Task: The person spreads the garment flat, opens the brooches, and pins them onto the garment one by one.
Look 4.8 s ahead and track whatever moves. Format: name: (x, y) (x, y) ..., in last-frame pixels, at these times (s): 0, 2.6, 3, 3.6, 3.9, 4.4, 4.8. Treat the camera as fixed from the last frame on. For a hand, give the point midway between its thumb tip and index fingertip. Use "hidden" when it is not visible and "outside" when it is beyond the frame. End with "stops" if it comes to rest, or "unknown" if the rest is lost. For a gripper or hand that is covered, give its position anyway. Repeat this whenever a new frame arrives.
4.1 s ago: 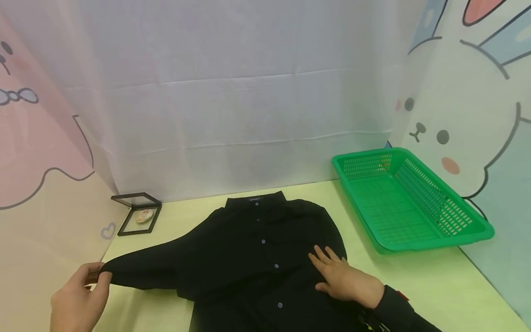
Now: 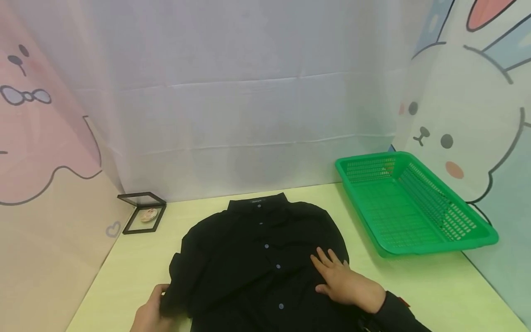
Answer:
left hand: (171, 302) (180, 315) (199, 310) (195, 306) (196, 305) unknown

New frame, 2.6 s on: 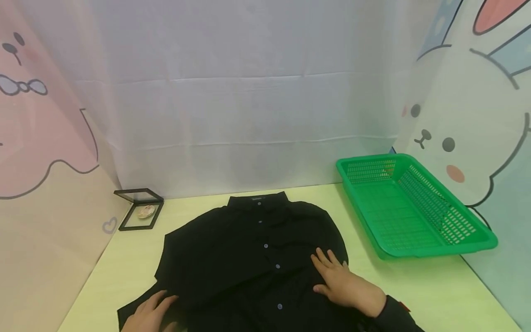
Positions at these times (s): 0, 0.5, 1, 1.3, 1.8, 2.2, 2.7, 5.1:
left hand: (177, 314) (196, 310) (192, 305) (193, 305) unknown

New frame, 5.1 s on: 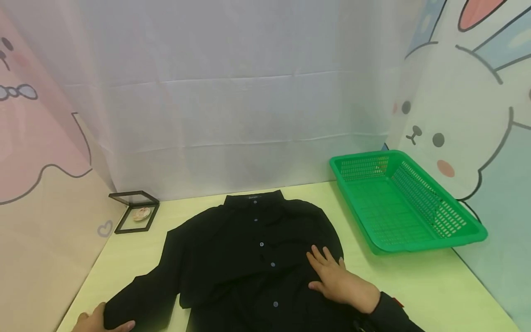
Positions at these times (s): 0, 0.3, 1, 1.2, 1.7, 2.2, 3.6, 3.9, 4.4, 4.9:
black button-up shirt: hidden (261, 262) (261, 262) (258, 249) (247, 254) (242, 259) (239, 259) stops
right hand: (307, 270) (314, 264) (326, 273) (314, 274) (280, 303) (294, 274) (275, 299) (278, 306) (267, 298) (283, 301)

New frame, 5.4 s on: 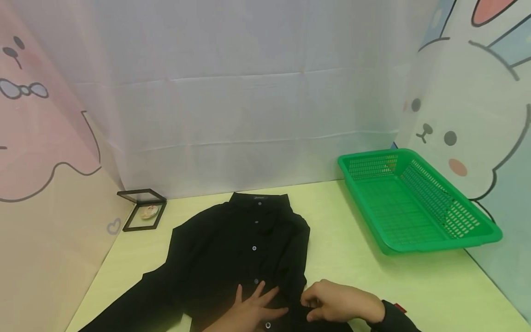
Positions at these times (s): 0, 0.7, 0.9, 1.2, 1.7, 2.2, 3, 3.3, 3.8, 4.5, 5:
left hand: (283, 323) (283, 325) (283, 325) (284, 325) (284, 325) (284, 323) (279, 322) (277, 322) stops
right hand: (310, 316) (307, 316) (307, 317) (311, 315) (312, 316) (312, 316) (319, 313) (316, 313) (317, 314) (317, 318) (335, 296)

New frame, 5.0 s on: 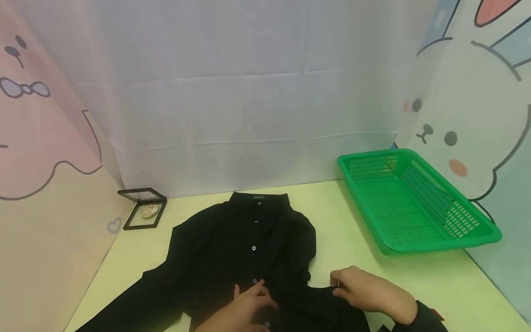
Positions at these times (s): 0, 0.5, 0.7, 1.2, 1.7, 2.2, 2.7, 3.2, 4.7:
left hand: (272, 322) (272, 315) (272, 315) (292, 315) (299, 331) outside outside (279, 331) unknown
right hand: (334, 296) (349, 292) (354, 295) (314, 306) (314, 301) (305, 289) (300, 288) (313, 270) (336, 244)

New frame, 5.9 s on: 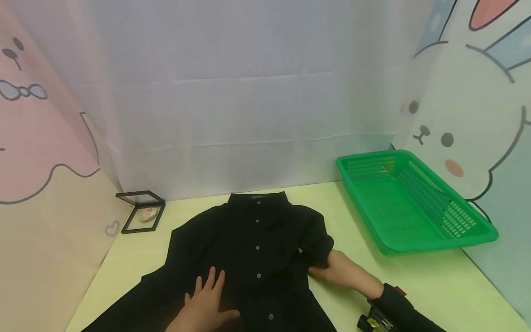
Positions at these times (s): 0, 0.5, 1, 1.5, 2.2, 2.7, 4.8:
left hand: (232, 292) (231, 305) (229, 297) (224, 301) stops
right hand: (310, 263) (303, 256) (302, 252) (320, 234) (346, 208) (297, 261) (415, 293)

